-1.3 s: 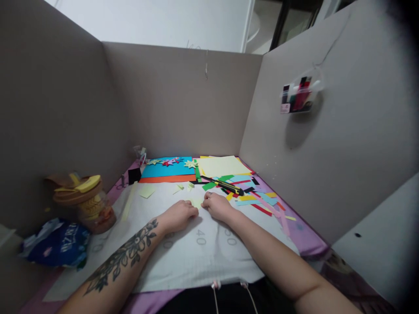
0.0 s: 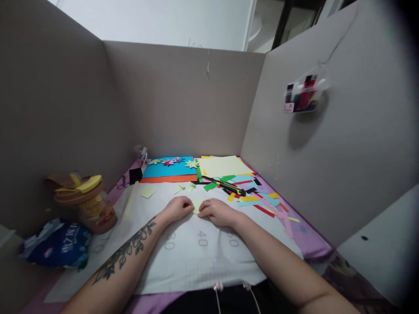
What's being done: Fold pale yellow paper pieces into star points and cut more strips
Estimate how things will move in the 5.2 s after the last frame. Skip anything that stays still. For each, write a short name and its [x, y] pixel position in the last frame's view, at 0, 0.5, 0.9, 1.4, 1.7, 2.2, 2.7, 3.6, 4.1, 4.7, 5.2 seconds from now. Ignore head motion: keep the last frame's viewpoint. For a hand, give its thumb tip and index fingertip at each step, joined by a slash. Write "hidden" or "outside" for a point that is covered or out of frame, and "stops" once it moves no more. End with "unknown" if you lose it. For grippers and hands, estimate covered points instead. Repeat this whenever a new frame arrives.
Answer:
small pale yellow folded paper: [196, 208] [197, 207] [198, 207] [191, 204] [193, 207] [198, 206] [200, 207] [194, 198] [199, 207] stops
left hand: [192, 208]/[193, 210] [193, 207]/[193, 209] [193, 207]/[192, 209] [185, 204]/[187, 202] [187, 200]/[188, 202] [186, 209]/[196, 211] [195, 201]/[197, 207] [193, 206]/[191, 198] [188, 212]/[199, 215] [189, 216]/[198, 221] [194, 215]/[199, 217]
right hand: [205, 215]/[197, 219] [206, 214]/[196, 217] [205, 214]/[195, 217] [192, 219]/[188, 214] [199, 208]/[191, 204] [208, 208]/[205, 214] [205, 203]/[201, 203] [200, 207]/[195, 204] [203, 210]/[199, 210] [203, 204]/[203, 207] [204, 204]/[203, 206]

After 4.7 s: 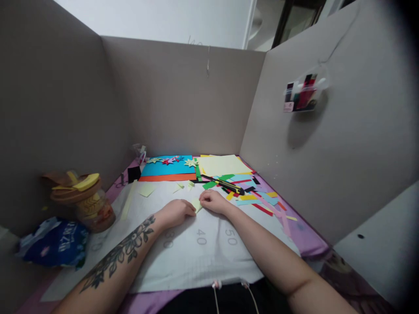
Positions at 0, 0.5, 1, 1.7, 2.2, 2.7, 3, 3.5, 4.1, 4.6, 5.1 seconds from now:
left hand: [188, 215]/[196, 220] [193, 214]/[198, 216] [190, 215]/[193, 220] [195, 215]/[192, 219] [194, 216]/[192, 220] [187, 213]/[190, 217] [185, 208]/[196, 208] [186, 212]/[198, 215] stops
right hand: [202, 202]/[202, 206] [203, 203]/[202, 205] [203, 203]/[202, 205] [203, 201]/[204, 202] [210, 202]/[201, 202] [207, 211]/[199, 213] [207, 211]/[199, 213] [199, 205]/[198, 208] stops

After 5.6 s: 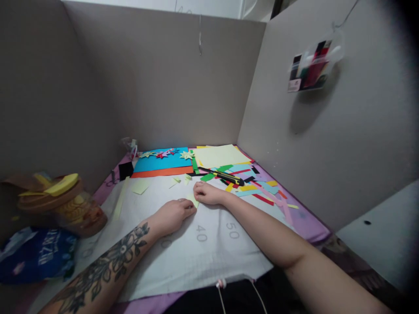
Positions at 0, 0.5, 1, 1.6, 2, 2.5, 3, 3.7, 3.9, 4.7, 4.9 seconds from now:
left hand: [192, 213]/[196, 214] [189, 213]/[198, 212] [186, 212]/[197, 212] [190, 212]/[198, 212] [188, 212]/[199, 209] [190, 212]/[198, 213] [190, 211]/[198, 213] [189, 211]/[198, 213] [189, 213]/[198, 213] [183, 211]/[195, 210] [187, 210]/[197, 211]

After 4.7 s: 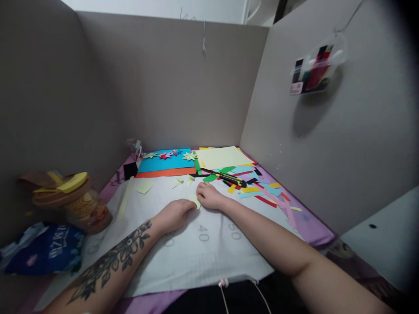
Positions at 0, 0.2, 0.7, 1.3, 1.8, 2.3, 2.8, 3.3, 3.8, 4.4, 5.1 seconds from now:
left hand: [186, 212]/[198, 211] [189, 210]/[200, 211] [188, 212]/[200, 214] [189, 210]/[201, 208] [192, 211]/[200, 213] [188, 211]/[199, 214] [192, 210]/[200, 213] [196, 212]/[198, 215] unknown
right hand: [199, 196]/[198, 199] [199, 196]/[197, 198] [199, 195]/[198, 198] [199, 195]/[198, 198] [199, 194]/[198, 197] [199, 195]/[198, 198] [199, 196]/[198, 198] [199, 195]/[200, 198] [201, 191]/[199, 191] [208, 194]/[202, 194] [200, 193]/[199, 195]

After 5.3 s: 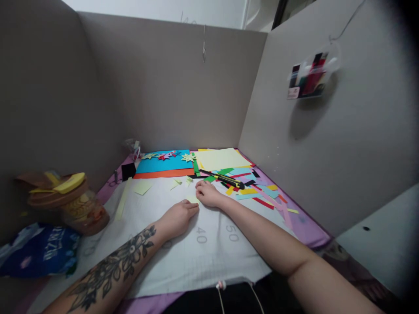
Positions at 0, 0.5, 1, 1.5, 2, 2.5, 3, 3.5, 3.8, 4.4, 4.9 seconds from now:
left hand: [190, 215]/[201, 213] [190, 214]/[199, 215] [191, 219]/[197, 217] [191, 224]/[196, 223] [189, 211]/[192, 211] [187, 209]/[195, 208] [192, 209]/[194, 211] [192, 203]/[191, 206] stops
right hand: [198, 194]/[197, 196] [197, 194]/[197, 196] [203, 195]/[195, 197] [206, 195]/[199, 194] [206, 206]/[196, 208] [206, 205]/[196, 208] [204, 210]/[196, 214] [206, 214]/[196, 216] stops

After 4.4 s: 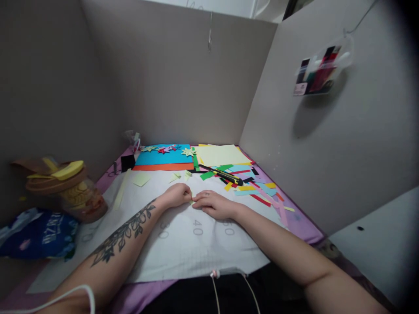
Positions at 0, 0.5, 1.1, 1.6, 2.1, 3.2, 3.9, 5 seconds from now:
small pale yellow folded paper: [193, 200] [192, 200] [189, 198] [190, 198] [191, 189] [194, 190] [193, 187] [192, 187]
left hand: [189, 198]/[190, 200] [189, 197]/[187, 198] [184, 192]/[182, 191] [187, 199]/[187, 197] [188, 191]/[184, 190] [193, 189]/[189, 195] [196, 191]/[188, 196] [191, 189]/[190, 190]
right hand: [204, 209]/[193, 208] [204, 209]/[194, 209] [204, 212]/[196, 214] [204, 211]/[195, 212] [197, 191]/[197, 194] [196, 190]/[197, 194] [200, 189]/[201, 194] [203, 189]/[202, 189]

